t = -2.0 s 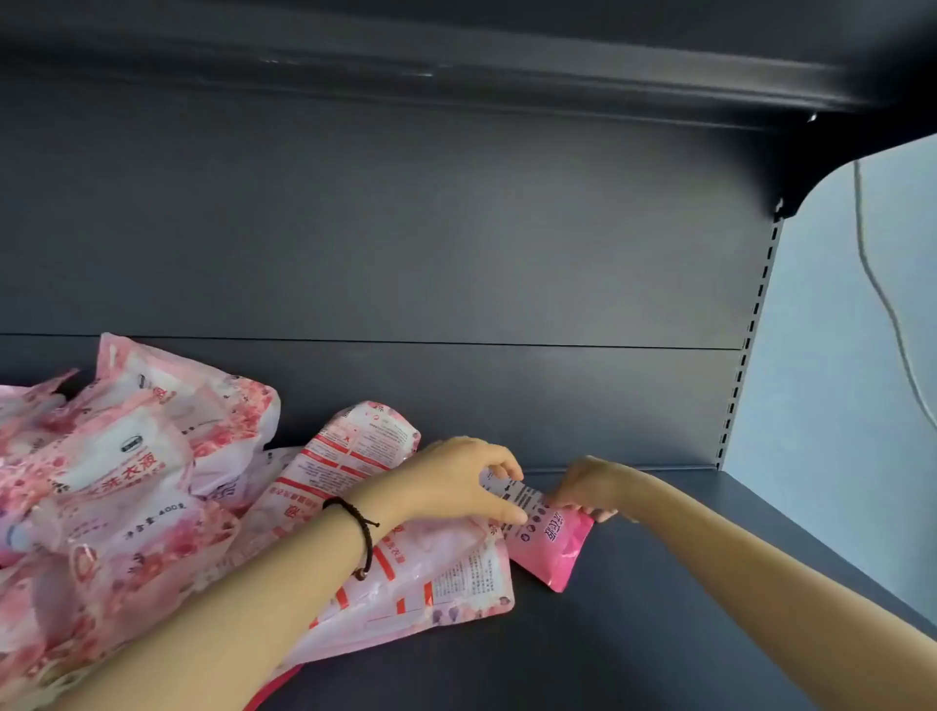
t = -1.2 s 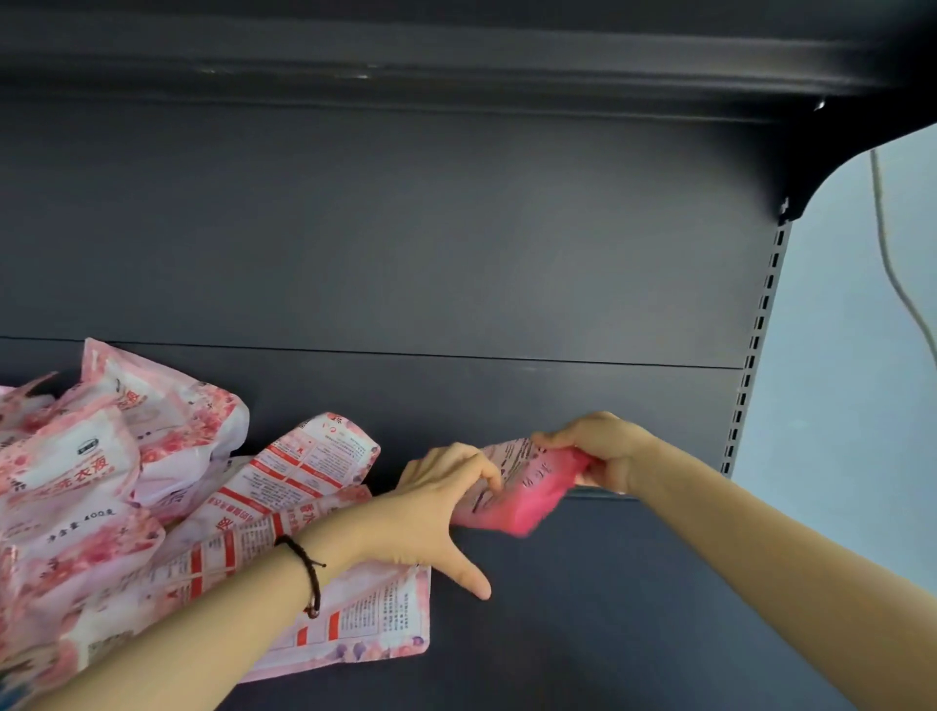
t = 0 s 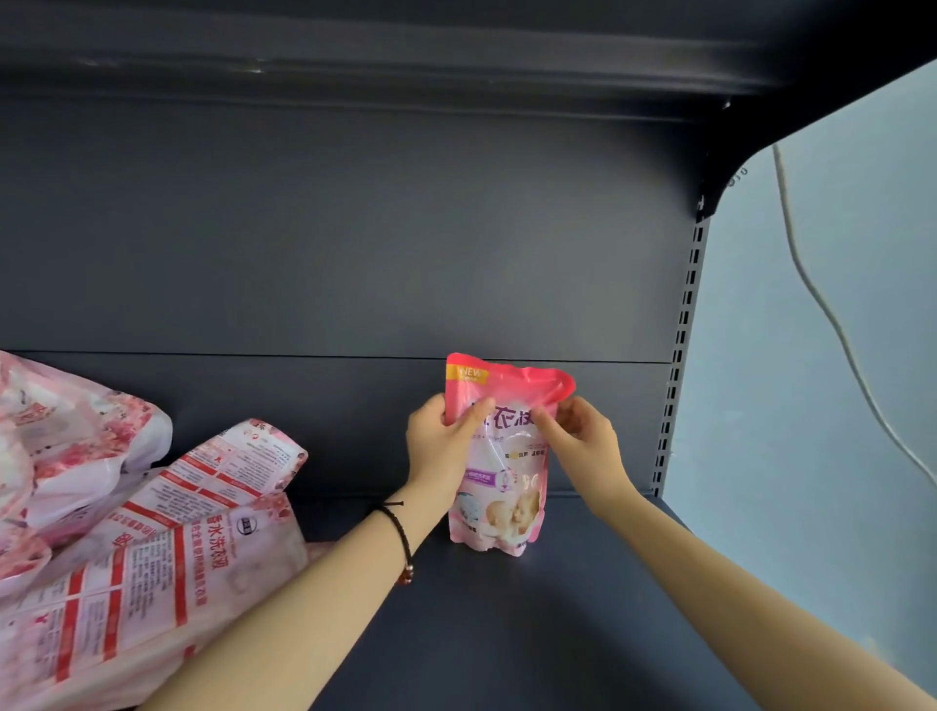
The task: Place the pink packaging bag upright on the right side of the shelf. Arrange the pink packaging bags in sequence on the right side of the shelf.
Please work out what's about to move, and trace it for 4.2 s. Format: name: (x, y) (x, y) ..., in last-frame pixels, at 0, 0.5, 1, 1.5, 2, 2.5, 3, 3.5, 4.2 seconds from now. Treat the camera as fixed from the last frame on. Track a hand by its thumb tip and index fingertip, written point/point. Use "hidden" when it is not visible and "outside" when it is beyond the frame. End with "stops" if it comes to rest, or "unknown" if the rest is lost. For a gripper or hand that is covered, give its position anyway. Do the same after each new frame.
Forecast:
bright pink detergent pouch with baby picture: (501, 454) (531, 451) (559, 441) (557, 436) (580, 427) (567, 421) stops
pale pink blossom detergent pouch: (139, 601) (139, 601) (139, 601) (139, 601) (139, 601) (139, 601) (139, 601) (144, 609) (230, 465)
left hand: (491, 399)/(479, 414) (523, 471)/(479, 387) (561, 518)/(535, 408) (554, 507)/(530, 406) (555, 500)/(550, 413) (477, 474)/(469, 464) (216, 532)/(211, 517) (190, 505)/(206, 488) (229, 379)/(262, 394)
right hand: (532, 410)/(547, 432) (576, 393)/(582, 430) (559, 508)/(578, 415) (593, 497)/(590, 413) (581, 519)/(597, 415) (588, 462)/(583, 439) (356, 504)/(352, 479) (278, 491)/(302, 509) (346, 337)/(338, 336)

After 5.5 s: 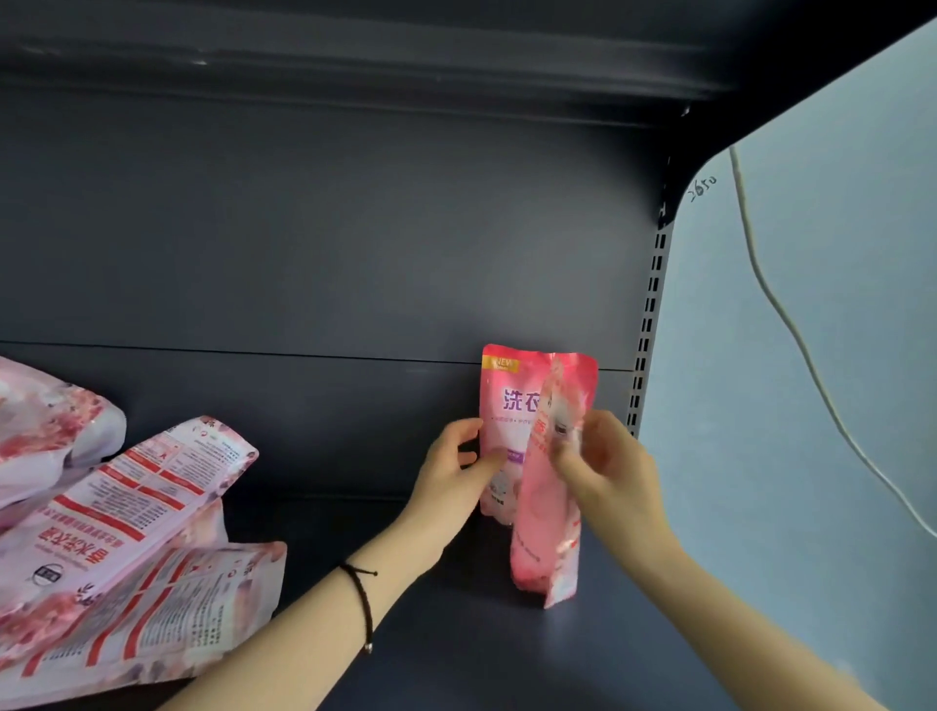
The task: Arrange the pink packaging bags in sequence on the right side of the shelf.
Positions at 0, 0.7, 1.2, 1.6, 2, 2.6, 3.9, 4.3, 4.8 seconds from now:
pale pink blossom detergent pouch: (550, 491) (538, 457) (545, 458) stops
pale pink blossom detergent pouch: (110, 528) (110, 528) (110, 528) (110, 528) (115, 521) (160, 448) (547, 489) stops
left hand: (508, 443)/(500, 425) (500, 453)/(488, 436) (161, 495)/(160, 486) outside/(41, 516) outside/(42, 565) (37, 410)/(29, 400) (498, 438)/(501, 433) (365, 473)/(364, 470) (35, 591)/(65, 559)
right hand: (549, 433)/(559, 446) (593, 398)/(604, 379) (302, 477)/(288, 458) (69, 576)/(61, 545) (51, 598)/(47, 584) (131, 401)/(123, 404) (581, 443)/(568, 445) (546, 355)/(548, 329) (191, 528)/(203, 505)

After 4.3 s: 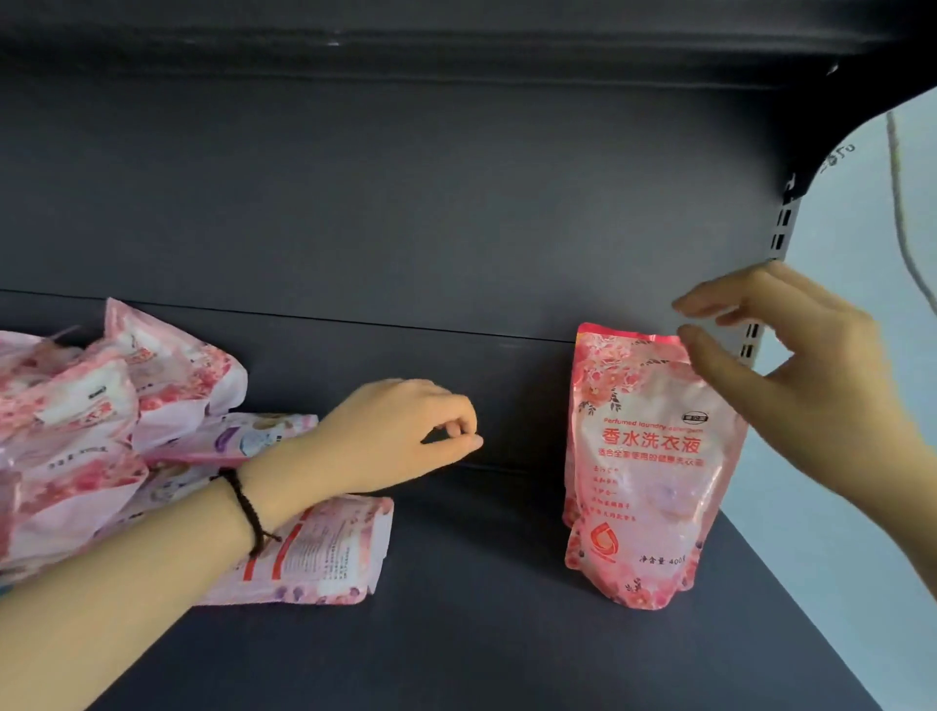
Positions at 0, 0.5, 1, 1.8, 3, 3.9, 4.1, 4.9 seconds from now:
pale pink blossom detergent pouch: (293, 557) (293, 557) (264, 558) (293, 463) (646, 515) (699, 558) stops
bright pink detergent pouch with baby picture: (83, 591) (83, 591) (83, 591) (83, 591) (83, 591) (83, 591) (83, 591) (151, 554)
left hand: (483, 439)/(475, 436) (214, 511)/(226, 489) (104, 606)/(171, 537) (133, 409)/(174, 380) (612, 457)/(611, 443) (324, 514)/(295, 515) (196, 495)/(184, 487) (196, 534)/(240, 493)
right hand: (680, 334)/(684, 307) (337, 472)/(341, 455) (151, 627)/(196, 549) (296, 405)/(272, 418) (748, 498)/(724, 505) (476, 478)/(475, 470) (325, 479)/(331, 463) (223, 556)/(247, 563)

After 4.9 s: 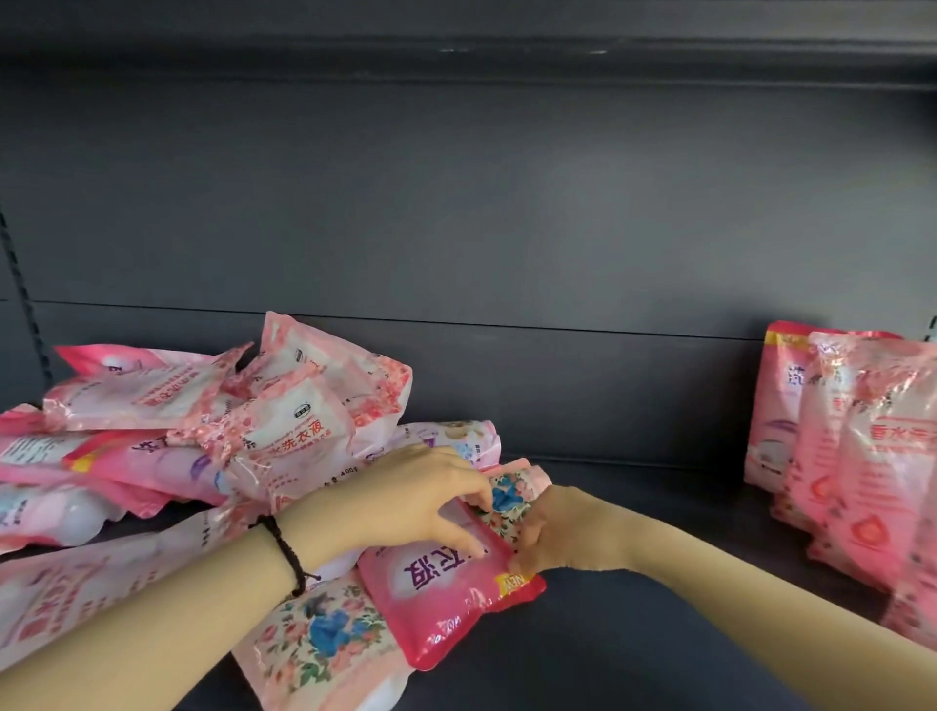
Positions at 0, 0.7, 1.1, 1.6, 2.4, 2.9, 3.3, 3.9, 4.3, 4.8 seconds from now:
bright pink detergent pouch with baby picture: (436, 572) (509, 519) (511, 449) (651, 455) outside outside outside outside outside outside
left hand: (492, 550)/(497, 505) (532, 461)/(528, 451) (515, 381)/(506, 389) (627, 383)/(610, 375) outside outside outside outside outside outside/(872, 590)
right hand: (504, 569)/(526, 575) (538, 421)/(544, 419) (606, 457)/(586, 433) (753, 387)/(730, 422) outside outside outside outside outside outside

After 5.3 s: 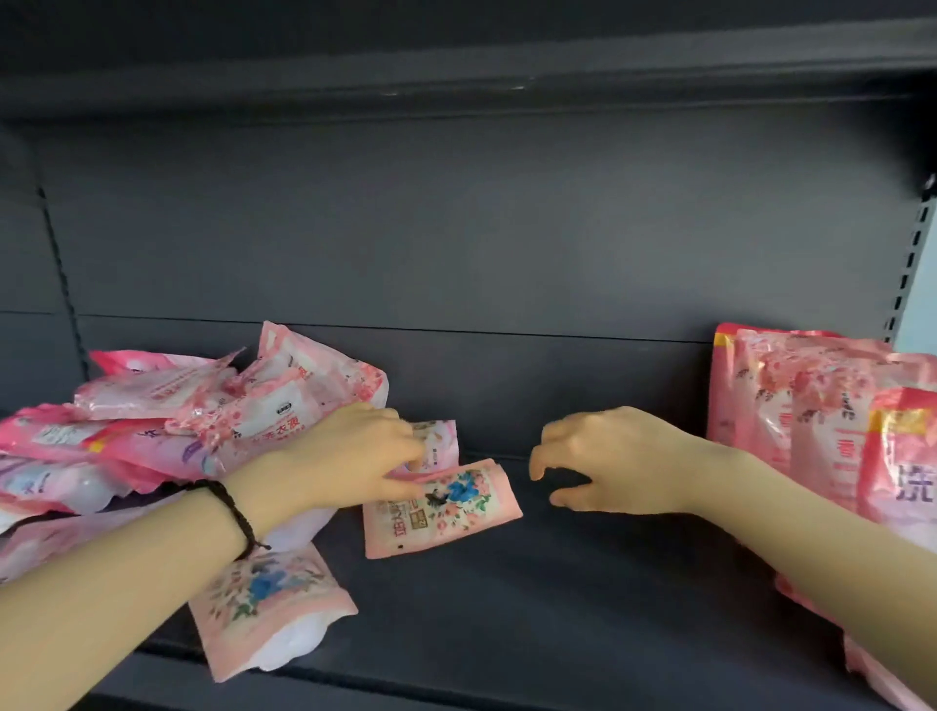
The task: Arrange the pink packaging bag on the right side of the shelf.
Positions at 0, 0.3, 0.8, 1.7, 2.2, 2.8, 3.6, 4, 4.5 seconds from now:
bright pink detergent pouch with baby picture: (425, 447) (425, 447) (403, 455) (479, 450) (539, 402) (603, 408) (607, 401) (604, 392) (604, 392)
left hand: (432, 487)/(408, 469) (402, 453)/(399, 434) (393, 444)/(395, 411) (454, 430)/(443, 405) (510, 377)/(498, 316) (594, 424)/(573, 397) (569, 409)/(545, 384) (464, 457)/(453, 446) (306, 437)/(296, 426)
right hand: (542, 491)/(520, 467) (457, 437)/(460, 426) (391, 458)/(407, 438) (497, 461)/(517, 428) (552, 378)/(551, 386) (615, 425)/(640, 413) (629, 381)/(668, 345) (542, 418)/(535, 409) (417, 429)/(410, 414)

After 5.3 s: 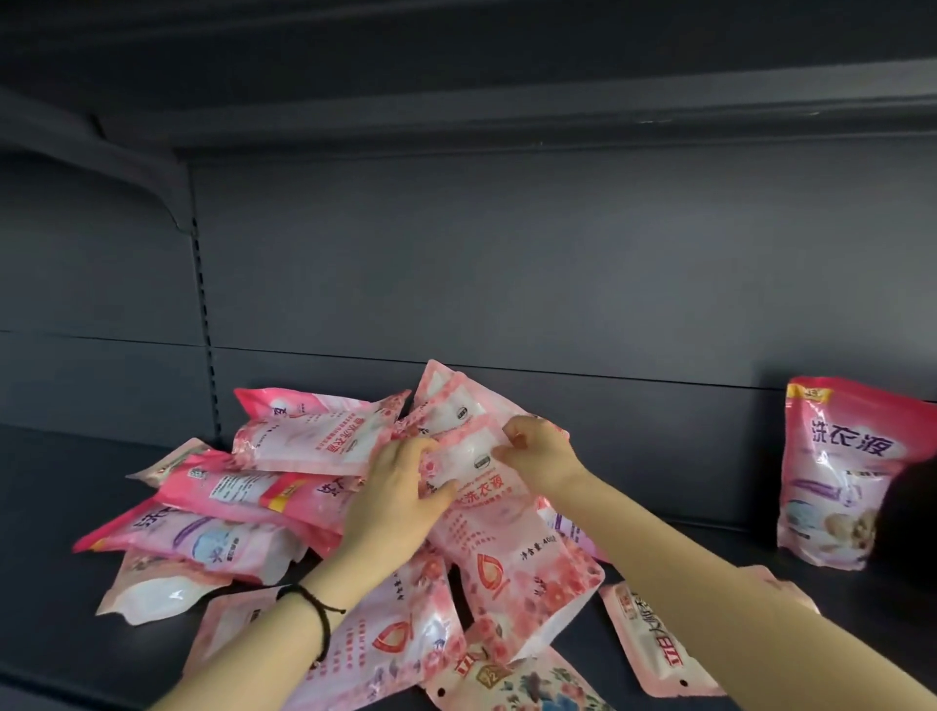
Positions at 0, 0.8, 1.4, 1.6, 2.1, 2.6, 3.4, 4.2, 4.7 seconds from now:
pale pink blossom detergent pouch: (501, 535) (816, 478) (892, 510) (901, 509) (902, 508) (902, 508) (902, 508) (902, 508) hidden
pale pink blossom detergent pouch: (447, 410) (447, 410) (447, 410) (447, 410) (447, 410) (506, 493) (526, 475) (683, 465) outside
left hand: (456, 479)/(439, 440) (749, 410)/(762, 422) (848, 439)/(854, 462) (851, 445)/(840, 445) (576, 477)/(549, 457) (474, 431)/(453, 428) (485, 391)/(480, 390) (638, 428)/(592, 368) outside/(917, 436)
right hand: (498, 450)/(506, 452) (872, 397)/(879, 402) outside outside (704, 470)/(676, 433) (505, 432)/(514, 414) (567, 388)/(561, 407) (721, 451)/(764, 391) outside

